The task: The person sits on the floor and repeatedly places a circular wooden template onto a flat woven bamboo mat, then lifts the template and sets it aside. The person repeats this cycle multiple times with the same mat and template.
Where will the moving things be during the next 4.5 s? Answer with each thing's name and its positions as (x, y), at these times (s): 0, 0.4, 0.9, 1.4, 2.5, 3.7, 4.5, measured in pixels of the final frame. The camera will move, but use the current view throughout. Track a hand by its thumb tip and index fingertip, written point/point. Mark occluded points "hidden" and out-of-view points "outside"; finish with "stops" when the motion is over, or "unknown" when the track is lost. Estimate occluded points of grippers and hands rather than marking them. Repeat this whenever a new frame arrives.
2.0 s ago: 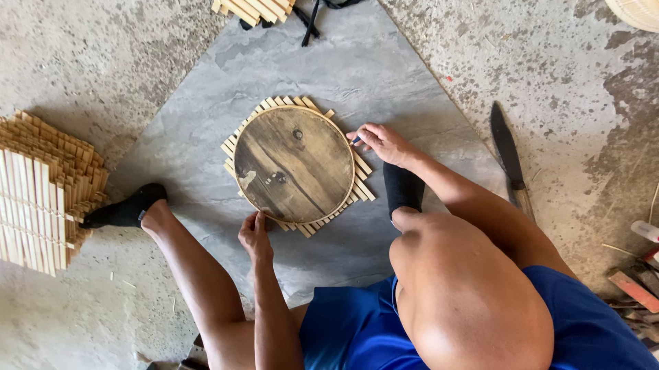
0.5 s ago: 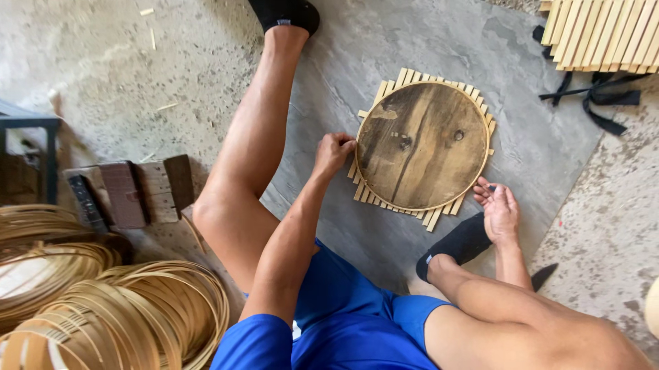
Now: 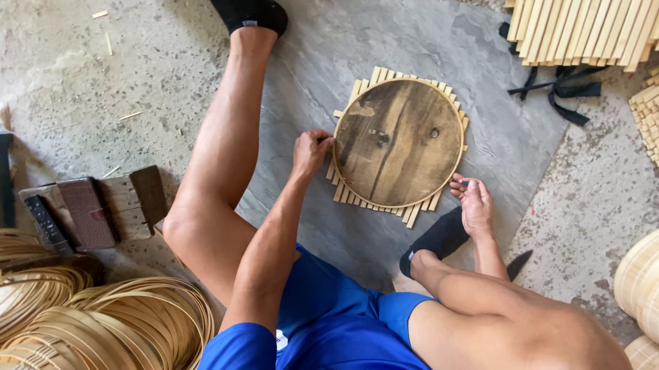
woven bamboo slat mat: (398, 146) (394, 146) (384, 156) (385, 156) (391, 151) (398, 137) (398, 140)
small blue pen: (465, 184) (463, 181) (463, 185) (468, 185) (462, 178) (466, 170) (466, 173)
left hand: (332, 139)/(331, 135) (329, 138)/(328, 136) (330, 158)/(327, 154) (328, 156)/(325, 153) (335, 151)/(332, 149) (335, 139)/(332, 137) (328, 139)/(327, 136)

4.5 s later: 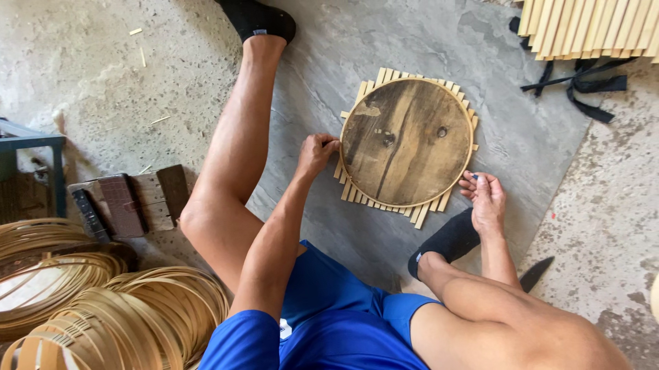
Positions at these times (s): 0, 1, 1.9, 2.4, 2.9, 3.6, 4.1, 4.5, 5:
small blue pen: (475, 178) hidden hidden (456, 100) (470, 152) (460, 189) hidden hidden hidden
left hand: (338, 143)/(337, 140) (386, 146)/(390, 119) (388, 152)/(391, 118) (386, 160)/(401, 125) (390, 180)/(399, 127) (395, 176)/(401, 126) (394, 154)/(399, 123) (391, 153)/(402, 118) (387, 155)/(400, 117)
right hand: (482, 179)/(476, 177) (330, 104)/(331, 103) (380, 76)/(378, 76) (456, 101)/(459, 99) (471, 153)/(472, 153) (463, 192)/(465, 189) (339, 183)/(340, 175) (330, 163)/(331, 157) (329, 171)/(331, 166)

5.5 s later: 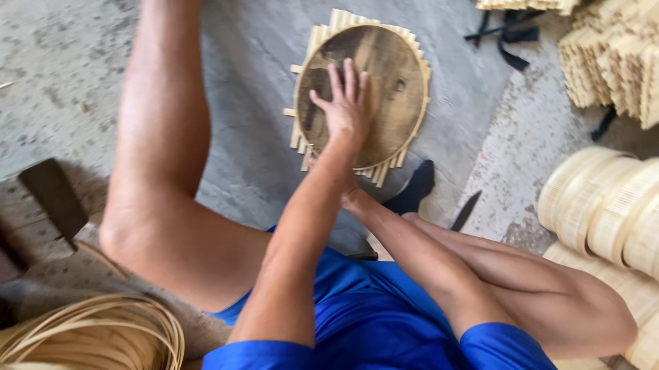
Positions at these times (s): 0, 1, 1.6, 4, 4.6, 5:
woven bamboo slat mat: (358, 98) (358, 98) (358, 98) outside outside outside
small blue pen: hidden (401, 155) (465, 103) hidden (407, 132) (408, 132)
left hand: (359, 111)/(365, 71) (348, 136)/(358, 73) (346, 127)/(348, 79) outside outside outside
right hand: (314, 168)/(310, 161) (412, 161)/(400, 157) (477, 100)/(469, 105) (423, 120)/(410, 124) (414, 134)/(407, 132) (415, 135)/(407, 134)

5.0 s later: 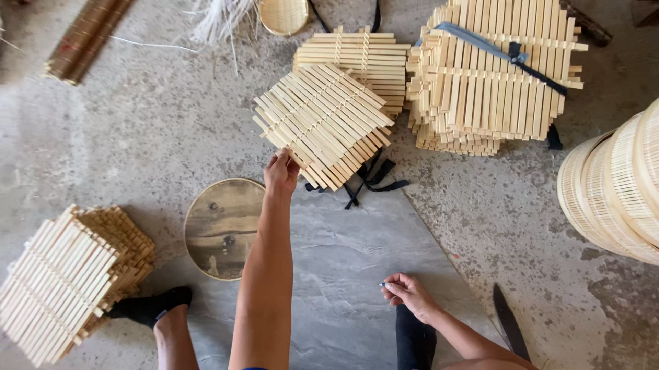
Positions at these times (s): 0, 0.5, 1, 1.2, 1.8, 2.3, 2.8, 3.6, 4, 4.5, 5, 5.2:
round wooden template: (235, 229) (235, 229) (235, 229) (235, 229) (237, 234) (327, 298) (330, 300) (329, 300) (327, 295) (324, 282) stops
woven bamboo slat mat: (321, 125) (304, 273) (321, 302) (328, 298) (331, 298) (331, 298) (331, 298) (331, 298) (331, 298) (331, 294) (330, 282) (331, 279)
small blue pen: (383, 285) (378, 285) (373, 285) (383, 274) (387, 271) (385, 287) (386, 289) (386, 286) (388, 278) (389, 280) (391, 270) (393, 267)
left hand: (283, 153)/(284, 151) (257, 322)/(261, 314) (280, 337)/(280, 333) (259, 303)/(267, 299) (242, 276)/(239, 274) (290, 338)/(291, 333) (295, 346)/(281, 340) (288, 346)/(285, 343) (284, 342)/(285, 341) (288, 338)/(288, 336) (283, 325)/(284, 323) (283, 322)/(283, 318)
right hand: (389, 284)/(385, 285) (397, 254)/(392, 257) (372, 281)/(376, 279) (385, 272)/(388, 270) (389, 268)/(388, 268) (387, 282)/(385, 284) (389, 284)/(390, 283) (389, 279)/(388, 284) (392, 274)/(390, 279) (391, 274)/(389, 278) (392, 264)/(390, 267) (393, 261)/(392, 264)

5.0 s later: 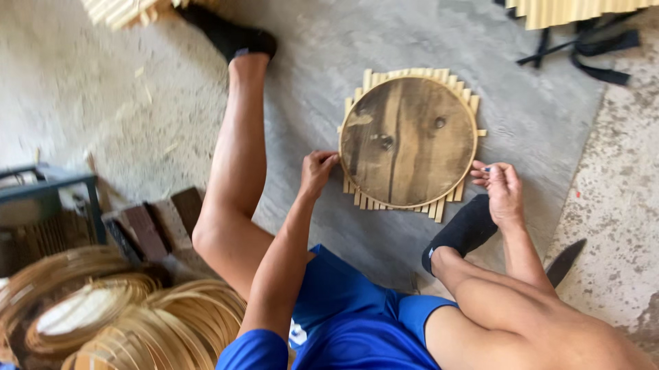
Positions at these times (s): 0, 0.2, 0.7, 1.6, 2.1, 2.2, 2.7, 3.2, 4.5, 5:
woven bamboo slat mat: (410, 144) (412, 141) (410, 132) (395, 135) (404, 143) (403, 143) (391, 133) stops
small blue pen: (486, 170) (489, 168) (492, 165) (486, 159) (487, 163) (487, 162) (494, 141) hidden hidden (384, 65)
left hand: (337, 156)/(336, 154) (338, 153)/(338, 150) (326, 140)/(330, 141) (331, 157)/(329, 155) (337, 161)/(336, 159) (338, 161)/(336, 159) (351, 158)/(349, 136) (382, 143)/(375, 111) (382, 141)/(381, 107) (392, 154)/(388, 113)
right hand: (494, 165)/(488, 166) (497, 163)/(490, 164) (501, 163)/(496, 163) (494, 157)/(486, 159) (496, 161)/(487, 162) (498, 159)/(488, 160) (503, 141)/(501, 140) (326, 105)/(324, 100) (336, 89)/(333, 91) (386, 60)/(384, 60)

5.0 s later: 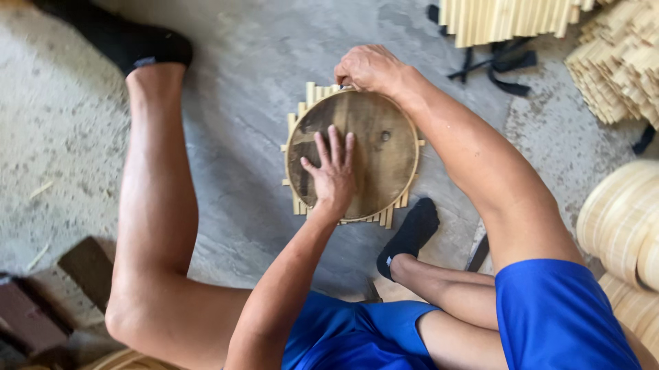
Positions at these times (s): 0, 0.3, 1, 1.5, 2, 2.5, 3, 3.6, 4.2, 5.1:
small blue pen: (343, 86) (394, 99) (412, 146) (408, 184) hidden hidden hidden hidden (397, 191) (436, 160)
left hand: (354, 173)/(349, 133) (359, 192)/(352, 134) (355, 194)/(349, 137) (350, 192)/(343, 135) (342, 163)/(339, 128) unknown
right hand: (346, 82)/(342, 81) (397, 99)/(396, 96) (413, 148)/(414, 148) (408, 186)/(409, 182) (299, 215)/(292, 205) (277, 191)/(277, 185) (289, 197)/(287, 188) (345, 231)/(338, 222) (404, 194)/(400, 195) (442, 149)/(431, 157)

